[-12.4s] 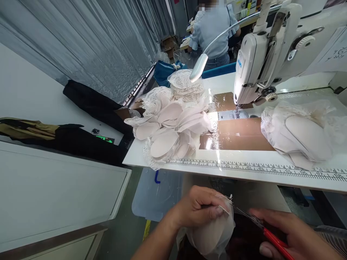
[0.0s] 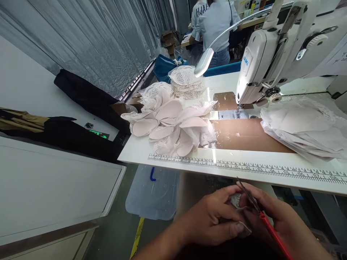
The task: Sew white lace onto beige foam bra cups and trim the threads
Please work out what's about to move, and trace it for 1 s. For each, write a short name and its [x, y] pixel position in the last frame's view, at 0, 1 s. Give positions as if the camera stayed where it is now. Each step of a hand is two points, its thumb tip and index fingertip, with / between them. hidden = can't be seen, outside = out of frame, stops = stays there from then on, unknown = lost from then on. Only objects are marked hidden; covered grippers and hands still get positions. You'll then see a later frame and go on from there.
beige bra cup with lace: [239, 209] [224, 224]
left hand: [248, 233]/[255, 237] [227, 208]/[236, 210]

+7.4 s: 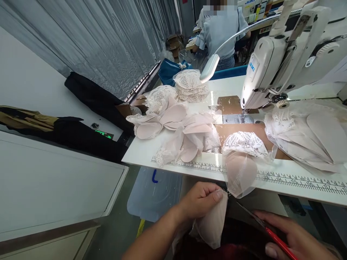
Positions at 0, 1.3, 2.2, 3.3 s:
red-handled scissors: hidden [263, 231] [295, 250] [272, 243]
beige bra cup with lace: [211, 222] [211, 224] [249, 239] [231, 230]
left hand: [227, 194]/[225, 204] [227, 206]/[228, 212] [251, 259]/[264, 257] [232, 217]/[241, 220]

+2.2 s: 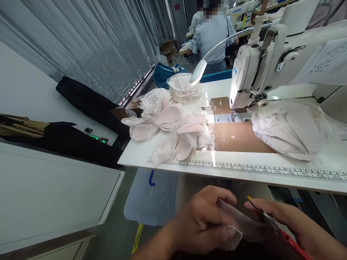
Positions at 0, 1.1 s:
red-handled scissors: [279, 231] [263, 231]
beige bra cup with lace: [239, 225] [224, 219]
left hand: [239, 240]/[250, 238] [225, 208]/[233, 210]
right hand: [265, 234]/[252, 204] [257, 242]/[246, 218]

